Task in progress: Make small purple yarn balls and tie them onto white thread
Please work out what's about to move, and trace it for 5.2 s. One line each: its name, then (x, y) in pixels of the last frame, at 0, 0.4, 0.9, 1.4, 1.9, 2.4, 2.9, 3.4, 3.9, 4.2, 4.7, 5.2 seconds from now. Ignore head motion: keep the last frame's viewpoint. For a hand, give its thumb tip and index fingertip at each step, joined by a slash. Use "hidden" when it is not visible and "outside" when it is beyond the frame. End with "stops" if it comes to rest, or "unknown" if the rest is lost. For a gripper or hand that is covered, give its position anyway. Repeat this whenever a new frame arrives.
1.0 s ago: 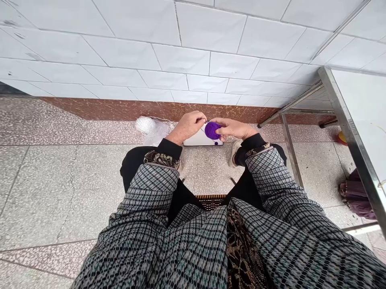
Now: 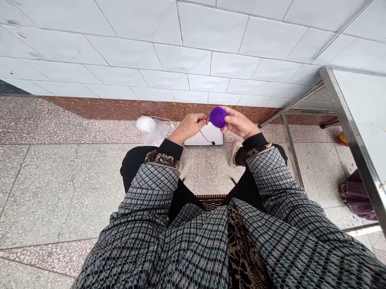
purple yarn ball: (218, 117) (217, 123) (222, 114) (213, 134) (227, 102) (213, 134) (221, 109) (222, 117) (217, 122) (215, 136) (221, 108) (216, 129)
left hand: (205, 122)/(206, 126) (210, 129)/(211, 133) (206, 122)/(207, 126) (206, 125)/(208, 129) (210, 128)/(210, 132) (206, 123)/(207, 128) (212, 132)/(211, 137) (205, 123)/(206, 128) (212, 133)/(211, 138) (206, 126)/(206, 130) (214, 135)/(213, 139) (205, 122)/(204, 126)
right hand: (217, 119)/(212, 111) (216, 127)/(216, 118) (218, 118)/(213, 107) (215, 139)/(212, 129) (223, 104)/(224, 99) (217, 140)/(212, 128) (216, 114)/(221, 106) (225, 123)/(217, 112) (216, 127)/(219, 118) (218, 141)/(213, 130) (217, 109)/(223, 106) (218, 134)/(213, 124)

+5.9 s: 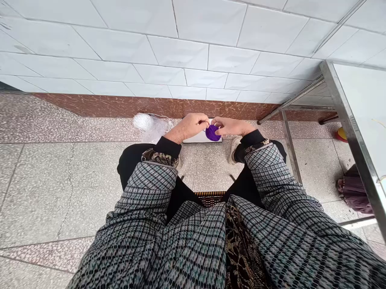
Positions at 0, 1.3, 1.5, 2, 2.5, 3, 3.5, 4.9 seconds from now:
purple yarn ball: (213, 132) (223, 100) (215, 116) (217, 123) (215, 113) (223, 103) (213, 134) (213, 125)
left hand: (206, 124)/(206, 128) (212, 133)/(209, 137) (212, 134)/(210, 139) (202, 123)/(203, 128) (210, 130)/(209, 134) (206, 122)/(204, 127) (204, 122)/(204, 127) (206, 125)/(205, 130)
right hand: (215, 135)/(212, 125) (221, 99)/(225, 98) (215, 120)/(218, 111) (218, 127)/(213, 117) (213, 118)/(215, 109) (219, 106)/(217, 98) (217, 140)/(211, 129) (215, 130)/(213, 119)

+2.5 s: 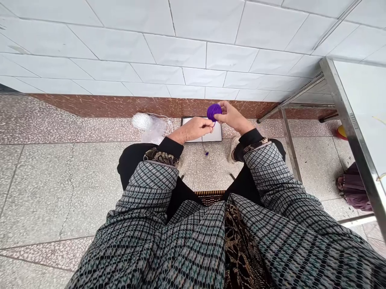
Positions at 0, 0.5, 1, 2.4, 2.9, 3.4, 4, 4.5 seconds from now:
purple yarn ball: (214, 112) (222, 101) (213, 133) (212, 125) (224, 98) (212, 128) (214, 121) (226, 98)
left hand: (210, 129)/(209, 134) (205, 121)/(204, 126) (203, 121)/(204, 126) (205, 125)/(205, 129) (206, 126)/(206, 130) (202, 121)/(202, 125) (207, 127)/(207, 131) (208, 124)/(208, 129)
right hand: (212, 118)/(214, 108) (218, 105)/(216, 96) (217, 139)/(210, 128) (214, 129)/(212, 118) (226, 99)/(221, 90) (214, 132)/(207, 123) (213, 126)/(214, 115) (220, 100)/(219, 94)

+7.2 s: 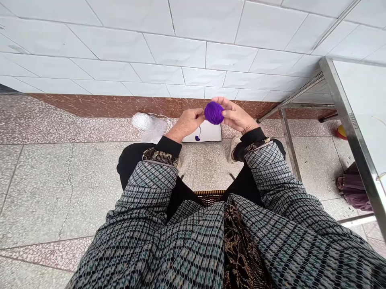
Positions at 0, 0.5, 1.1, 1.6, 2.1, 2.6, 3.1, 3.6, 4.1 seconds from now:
purple yarn ball: (214, 113) (213, 122) (211, 121) (211, 116) (213, 123) (209, 122) (216, 105) (215, 123) (213, 127)
left hand: (205, 117)/(205, 121) (208, 120)/(207, 124) (205, 117)/(206, 121) (202, 113)/(201, 118) (205, 119)/(206, 123) (201, 114)/(203, 117) (212, 125)/(212, 129) (204, 115)/(204, 119) (205, 121)/(205, 125)
right hand: (216, 113)/(211, 103) (213, 123)/(212, 113) (207, 125)/(211, 115) (211, 122)/(207, 105) (215, 128)/(211, 117) (210, 128)/(207, 118) (213, 106)/(214, 99) (217, 127)/(209, 116) (213, 134)/(209, 123)

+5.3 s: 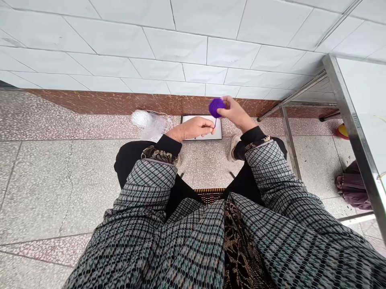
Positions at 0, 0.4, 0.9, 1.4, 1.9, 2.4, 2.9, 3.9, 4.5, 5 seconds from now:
purple yarn ball: (217, 108) (221, 114) (218, 118) (223, 106) (250, 80) (261, 87) (212, 140) (194, 120) stops
left hand: (211, 131)/(209, 136) (205, 123)/(204, 127) (209, 129)/(208, 133) (203, 126)/(202, 131) (200, 133)/(200, 138) (191, 140)/(186, 145) unknown
right hand: (213, 111)/(218, 101) (221, 116)/(213, 107) (218, 123)/(217, 113) (228, 108)/(215, 95) (259, 75)/(249, 78) (267, 86)/(262, 84) (213, 132)/(213, 135) (207, 138)/(207, 137) (194, 152)/(195, 152) (203, 148)/(202, 151)

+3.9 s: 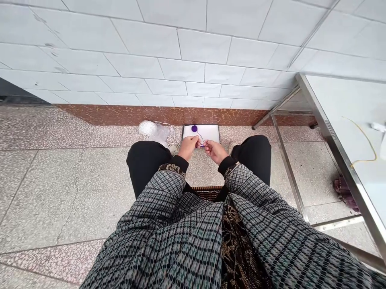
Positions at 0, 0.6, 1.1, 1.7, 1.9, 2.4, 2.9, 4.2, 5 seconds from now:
left hand: (201, 136)/(201, 143) (199, 139)/(198, 146) (189, 135)/(190, 140) (191, 138)/(193, 142) (192, 139)/(192, 145) (209, 149)/(204, 153) (205, 149)/(203, 152) (209, 153)/(207, 156) (207, 153)/(206, 156)
right hand: (205, 143)/(205, 142) (194, 155)/(195, 155) (202, 152)/(201, 154) (207, 151)/(208, 153) (208, 149)/(209, 151) (207, 151)/(207, 154) (212, 147)/(211, 148) unknown

